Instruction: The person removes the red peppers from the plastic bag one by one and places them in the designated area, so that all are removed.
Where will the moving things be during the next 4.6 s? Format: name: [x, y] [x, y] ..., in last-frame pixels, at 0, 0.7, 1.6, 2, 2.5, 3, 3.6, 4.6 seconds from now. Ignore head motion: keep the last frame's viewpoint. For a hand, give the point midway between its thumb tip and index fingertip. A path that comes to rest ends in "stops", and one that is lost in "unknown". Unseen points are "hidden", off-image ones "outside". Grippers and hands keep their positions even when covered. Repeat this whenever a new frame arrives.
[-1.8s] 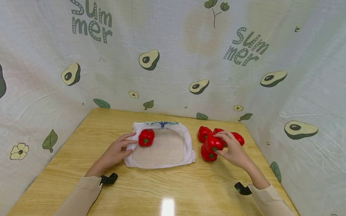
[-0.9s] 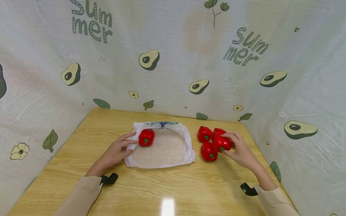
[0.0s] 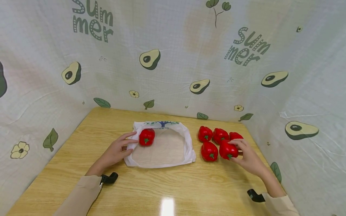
right hand: [233, 154] [231, 158] [231, 156] [231, 156] [234, 151] [220, 145] [202, 141] [178, 140]

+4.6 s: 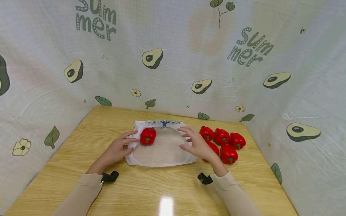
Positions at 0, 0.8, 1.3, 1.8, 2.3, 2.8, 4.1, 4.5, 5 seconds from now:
right hand: [180, 139] [165, 138] [159, 137] [155, 138] [153, 140] [152, 139] [149, 137] stops

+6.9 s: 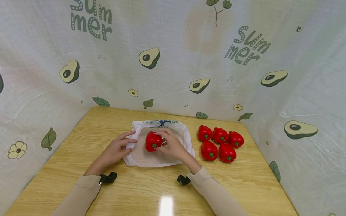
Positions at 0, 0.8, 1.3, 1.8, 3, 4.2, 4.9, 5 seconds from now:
red bell pepper: [154, 142] [165, 144] [171, 146] [177, 147] [192, 143] [207, 137] [212, 136] [213, 136]
right hand: [155, 143] [168, 146] [173, 149] [181, 150] [196, 147] [212, 141] [218, 139] [219, 139]

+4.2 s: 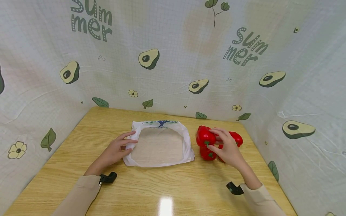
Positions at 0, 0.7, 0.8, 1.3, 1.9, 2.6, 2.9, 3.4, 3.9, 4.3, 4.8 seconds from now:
red bell pepper: [206, 137] [211, 136] [212, 136] [216, 135] [219, 135] [221, 135] [222, 136] [224, 136] [229, 136] [235, 139] [242, 143]
right hand: [211, 140] [217, 139] [218, 139] [221, 139] [225, 138] [228, 138] [229, 139] [231, 139] [235, 139] [241, 142] [249, 146]

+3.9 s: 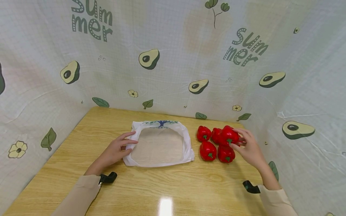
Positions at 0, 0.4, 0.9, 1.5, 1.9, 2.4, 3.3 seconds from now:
red bell pepper: [229, 136] [235, 139] [242, 143] [247, 149] [246, 153] [245, 156] [243, 156]
right hand: [235, 139] [240, 142] [249, 146] [254, 153] [254, 157] [252, 159] [251, 159]

